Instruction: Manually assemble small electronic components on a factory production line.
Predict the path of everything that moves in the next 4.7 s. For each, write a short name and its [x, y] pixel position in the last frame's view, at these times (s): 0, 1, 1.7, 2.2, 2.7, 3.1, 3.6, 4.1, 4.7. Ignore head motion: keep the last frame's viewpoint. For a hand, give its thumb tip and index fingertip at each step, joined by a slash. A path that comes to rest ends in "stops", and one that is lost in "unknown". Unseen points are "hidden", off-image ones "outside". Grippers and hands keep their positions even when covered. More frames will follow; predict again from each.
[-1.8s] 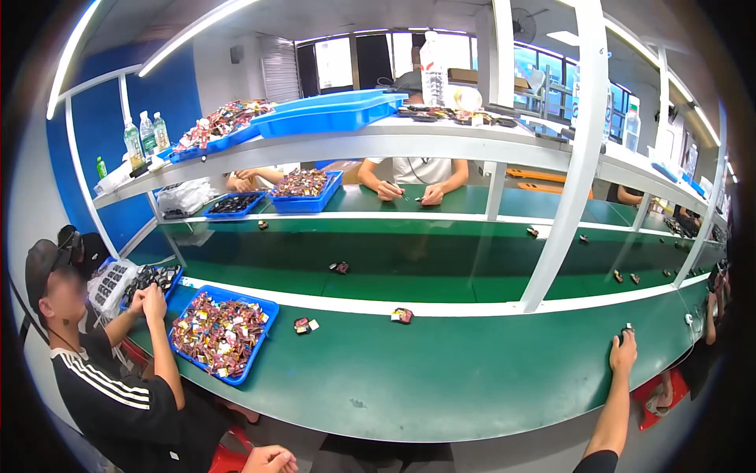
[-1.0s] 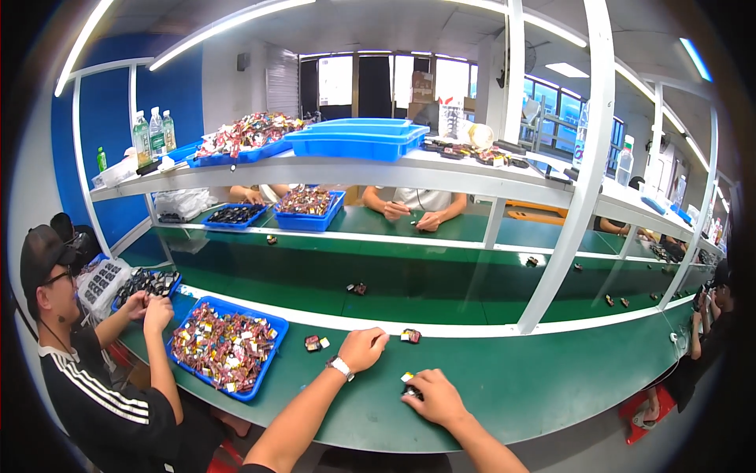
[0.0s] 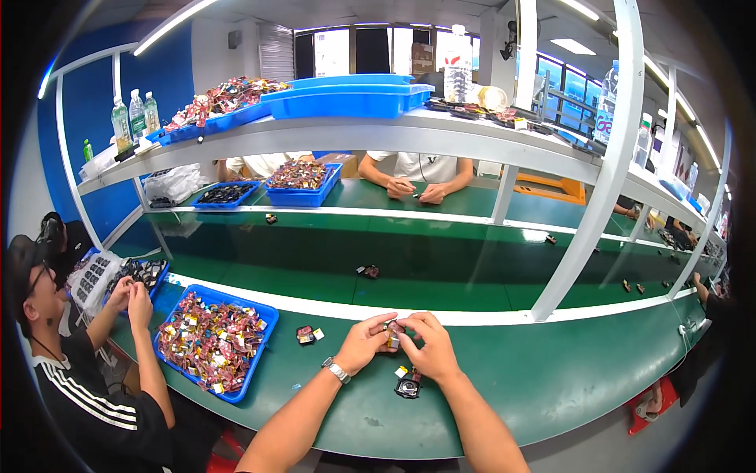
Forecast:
left hand: [391, 333]/[397, 318] [391, 340]/[393, 321] [388, 339]/[392, 331] [389, 341]/[393, 337] [389, 339]/[393, 334] [388, 335]/[392, 325] [385, 334]/[391, 325] stops
right hand: [401, 340]/[401, 322] [400, 336]/[398, 327] [401, 344]/[401, 338] [398, 345]/[399, 339] [395, 347]/[397, 341] [395, 343]/[394, 337] [394, 344]/[390, 336] [391, 345]/[388, 336] [394, 338]/[393, 330]

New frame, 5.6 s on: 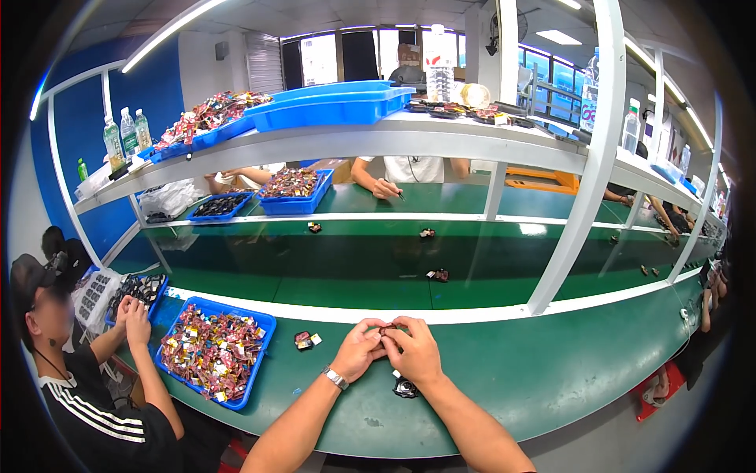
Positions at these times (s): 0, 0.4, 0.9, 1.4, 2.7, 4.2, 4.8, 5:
black watch casing with circuit board and battery: [385, 333] [437, 300] [477, 297] [532, 289] stops
black watch casing with circuit board and battery: [438, 276] [438, 276] [443, 273] [369, 350] [380, 346] [389, 340] stops
left hand: [379, 336]/[384, 325] [371, 326]/[375, 312] [382, 335]/[389, 329] [377, 329]/[392, 337] [385, 344]/[393, 330] [379, 339]/[386, 328] stops
right hand: [387, 341]/[388, 331] [436, 303]/[440, 296] [454, 285]/[465, 265] [404, 348]/[396, 323] [393, 350]/[391, 346] [390, 345]/[386, 338] [390, 340]/[389, 333] [390, 339]/[390, 333]

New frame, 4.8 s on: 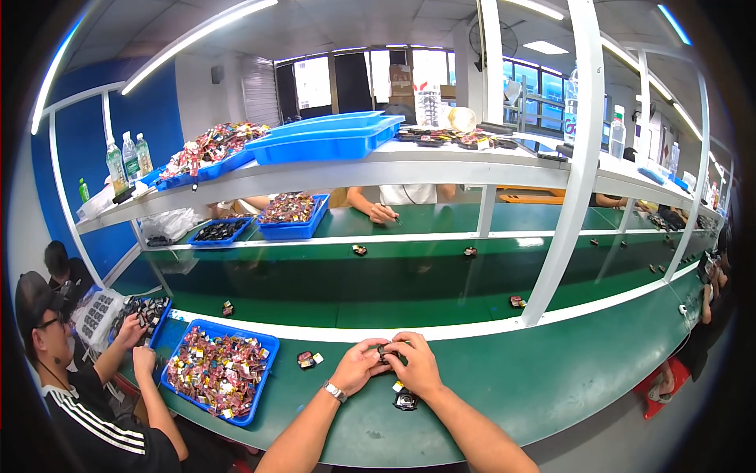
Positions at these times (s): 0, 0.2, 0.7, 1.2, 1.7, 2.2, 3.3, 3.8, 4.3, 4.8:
black watch casing with circuit board and battery: [384, 355] [386, 353] [382, 353] [382, 355] [387, 359] [431, 312] [456, 307] stops
black watch casing with circuit board and battery: [307, 359] [307, 359] [307, 359] [307, 359] [307, 359] [307, 359] [344, 346] [393, 346] [393, 348] [413, 320]
left hand: [379, 354]/[386, 342] [379, 354]/[387, 341] [382, 354]/[387, 342] [382, 354]/[388, 343] [382, 352]/[385, 345] [386, 352]/[389, 347] [346, 350]/[337, 340] [392, 358]/[388, 340] [385, 351]/[390, 340] [368, 343]/[371, 336]
right hand: [390, 356]/[389, 350] [390, 356]/[390, 350] [389, 357]/[388, 349] [389, 355]/[390, 351] [392, 355]/[392, 344] [442, 308]/[447, 302] [414, 342]/[411, 335] [401, 345]/[401, 340] [397, 355]/[398, 339] [408, 328]/[415, 310]

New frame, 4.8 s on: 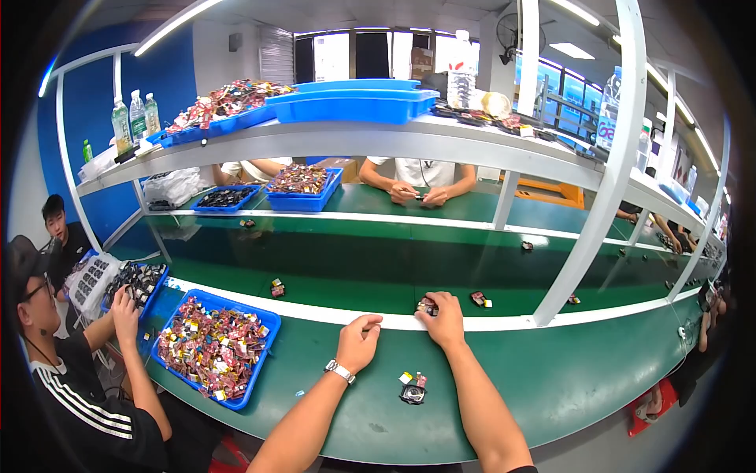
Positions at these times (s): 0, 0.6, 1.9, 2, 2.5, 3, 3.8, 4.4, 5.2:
black watch casing with circuit board and battery: [412, 391] [415, 389] [406, 351] [403, 350] [400, 348] [399, 352] [398, 353] [399, 346] [396, 345]
black watch casing with circuit board and battery: [428, 307] [547, 302] stops
left hand: [376, 327]/[379, 320] [383, 328]/[387, 324] [394, 350]/[404, 334] [391, 348]/[399, 331] [394, 345]/[401, 333] [391, 344]/[398, 340] [390, 346]/[393, 344] [391, 342]/[398, 333] [388, 341]/[394, 333]
right hand: [418, 315]/[427, 297] [415, 399]/[421, 378] [415, 337]/[415, 336] [418, 338]/[414, 337] [404, 359]/[398, 346] [402, 353]/[401, 348] [402, 354]/[399, 348] [401, 351]/[400, 346] [396, 350]/[394, 343]

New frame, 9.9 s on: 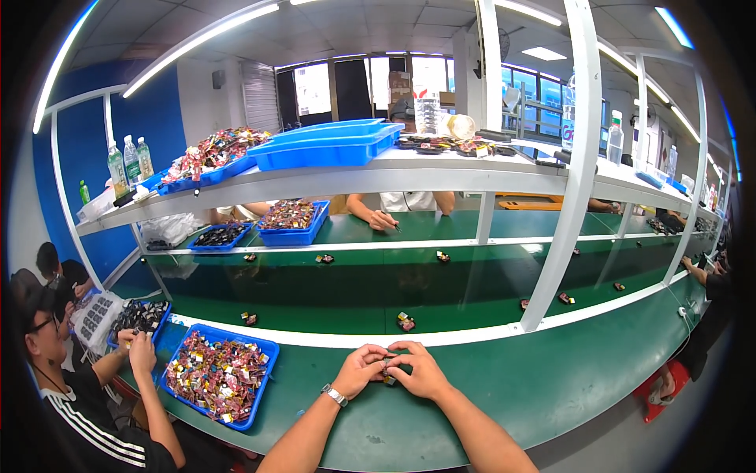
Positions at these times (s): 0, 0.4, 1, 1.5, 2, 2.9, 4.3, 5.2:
right hand: [390, 371]/[389, 367] [389, 368]/[387, 362] [386, 368]/[383, 360] [386, 368]/[383, 359] [391, 361]/[388, 354] [395, 363]/[389, 358] [387, 362]/[389, 355] [474, 320]/[486, 306]

